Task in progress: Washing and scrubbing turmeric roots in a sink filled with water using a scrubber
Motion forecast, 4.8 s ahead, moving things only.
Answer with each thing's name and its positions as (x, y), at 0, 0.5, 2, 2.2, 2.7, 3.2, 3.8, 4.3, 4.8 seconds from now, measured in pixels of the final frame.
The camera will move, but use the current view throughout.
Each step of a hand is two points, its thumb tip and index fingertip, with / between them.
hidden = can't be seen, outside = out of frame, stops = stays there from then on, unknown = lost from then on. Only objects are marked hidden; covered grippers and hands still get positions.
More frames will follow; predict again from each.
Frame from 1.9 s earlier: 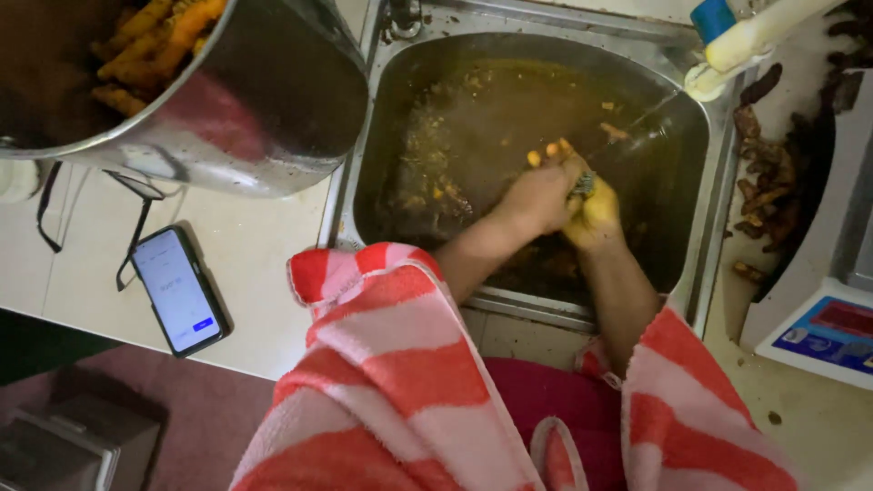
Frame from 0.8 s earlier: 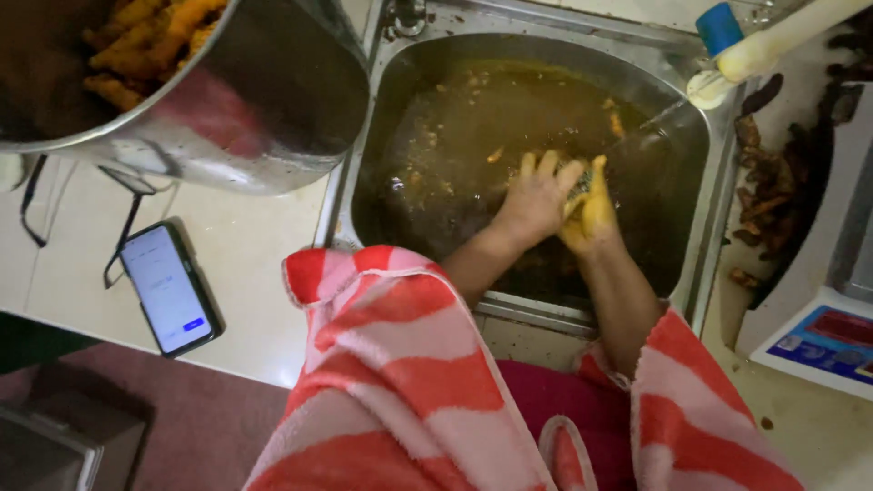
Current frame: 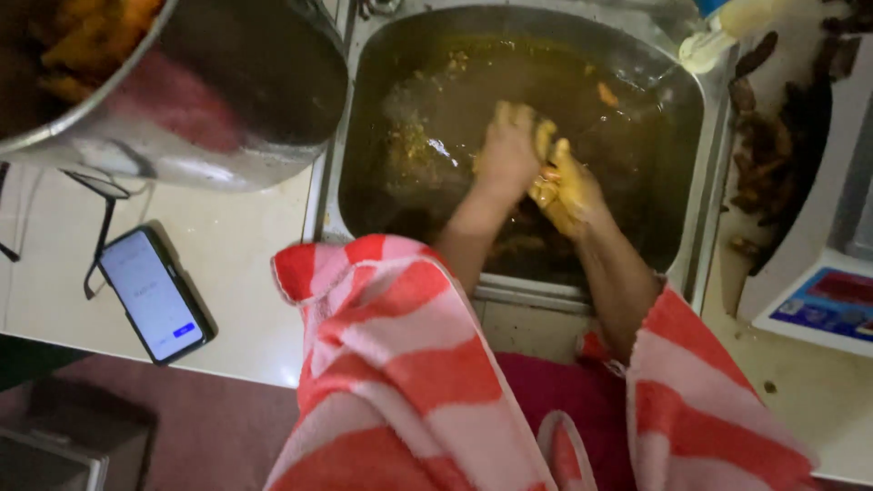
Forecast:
metal wire scrubber: (544, 139) (527, 127) hidden hidden (513, 131) (547, 151) (536, 143) (528, 136) (560, 165)
orange turmeric root: (548, 177) (564, 160) hidden (554, 183) (536, 175) (555, 169) (539, 167) (547, 175) hidden
left hand: (545, 133)/(527, 121) (544, 144)/(526, 118) (560, 159)/(548, 149) (548, 144)/(536, 136) (520, 132)/(503, 125) (557, 149)/(538, 134) (515, 137)/(500, 122) (544, 148)/(511, 112) (553, 161)/(546, 145)
right hand: (563, 137)/(540, 152) (567, 140)/(557, 159) (552, 168)/(545, 179) (550, 166)/(538, 172) (544, 158)/(531, 152) (559, 151)/(539, 175) (549, 147)/(533, 176) (556, 141)/(536, 152) (548, 140)/(533, 139)

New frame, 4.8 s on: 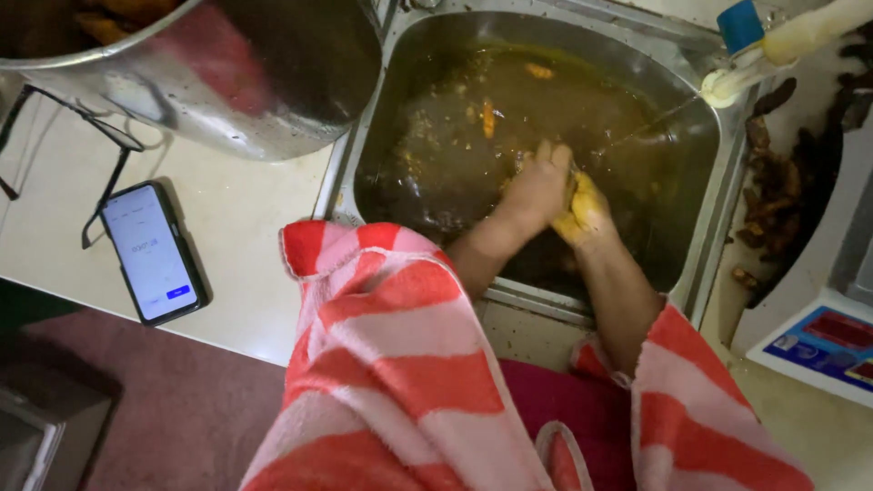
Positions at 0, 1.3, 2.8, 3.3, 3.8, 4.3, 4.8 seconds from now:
metal wire scrubber: (570, 177) (569, 162) (568, 168) (591, 163) (586, 166) hidden hidden
orange turmeric root: hidden hidden (580, 140) (584, 149) (587, 157) (589, 165) (579, 164)
left hand: (564, 173)/(559, 157) (578, 150)/(570, 140) (579, 158)/(572, 160) (598, 172)/(600, 155) (587, 175)/(590, 156) (508, 150)/(522, 134) (549, 177)/(562, 154)
right hand: (563, 151)/(548, 148) (565, 164)/(550, 171) (580, 149)/(581, 136) (578, 162)/(564, 145) (593, 153)/(579, 142) (604, 147)/(591, 139) (592, 143)/(580, 139)

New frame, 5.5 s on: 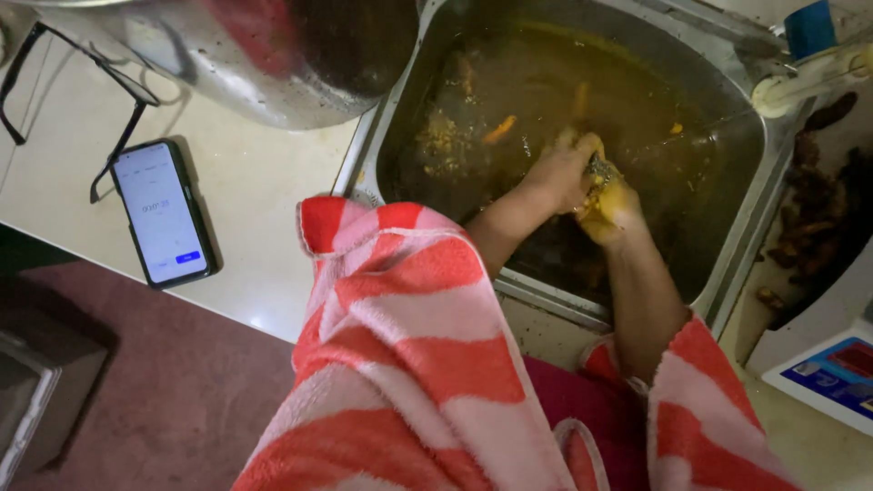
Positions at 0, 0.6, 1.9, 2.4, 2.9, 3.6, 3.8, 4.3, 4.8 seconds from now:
metal wire scrubber: (597, 169) (589, 147) (583, 164) (558, 132) (588, 155) (591, 155) (597, 197) (599, 176) (581, 192)
orange turmeric root: (603, 172) (595, 177) (594, 169) (601, 171) (607, 171) (618, 170) (621, 170) (625, 157) (626, 159)
left hand: (591, 180)/(597, 156) (572, 163)/(589, 138) (584, 160)/(581, 142) (569, 147)/(563, 124) (582, 153)/(576, 140) (603, 142)/(593, 137) (619, 197)/(611, 184) (606, 185)/(606, 161) (602, 208)/(597, 173)
right hand: (609, 152)/(592, 164) (591, 173)/(593, 178) (615, 148)/(601, 141) (619, 151)/(596, 157) (580, 166)/(579, 160) (620, 149)/(593, 162) (644, 152)/(627, 150) (638, 131)/(608, 145) (661, 133)/(626, 139)

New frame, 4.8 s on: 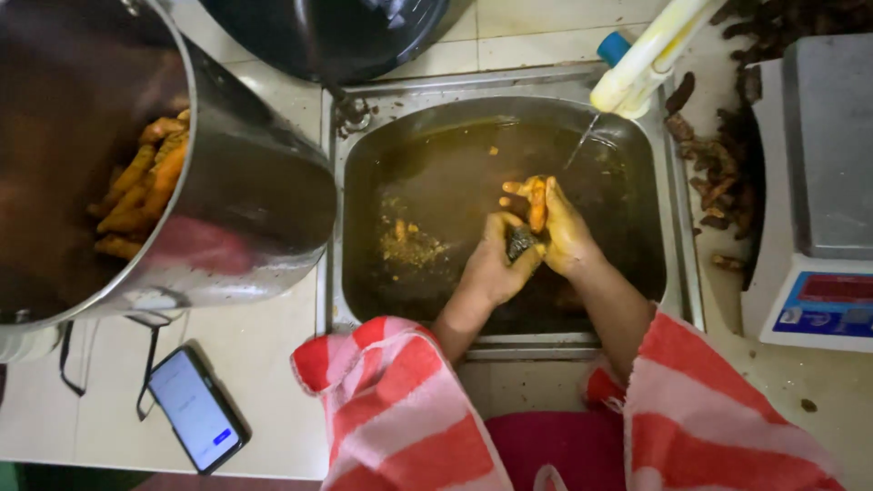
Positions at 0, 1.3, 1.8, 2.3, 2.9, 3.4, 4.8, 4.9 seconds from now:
metal wire scrubber: (520, 241) hidden (471, 192) (516, 200) (531, 236) (498, 216) (547, 232) (524, 222)
knobbly turmeric root: hidden (498, 255) (509, 226) (521, 223) (535, 219) (544, 210) (541, 203) (541, 212)
left hand: (543, 248)/(525, 221) (443, 207)/(423, 185) (485, 209)/(468, 182) (518, 213)/(499, 193) (532, 236)/(523, 218) (510, 224)/(495, 208) (549, 239)/(537, 223) (530, 228)/(520, 209)
right hand: (551, 173)/(530, 188) (519, 277)/(514, 264) (522, 203)/(513, 214) (518, 204)/(507, 209) (529, 206)/(516, 195) (541, 189)/(528, 177) (548, 189)/(532, 184) (542, 185)/(527, 179)

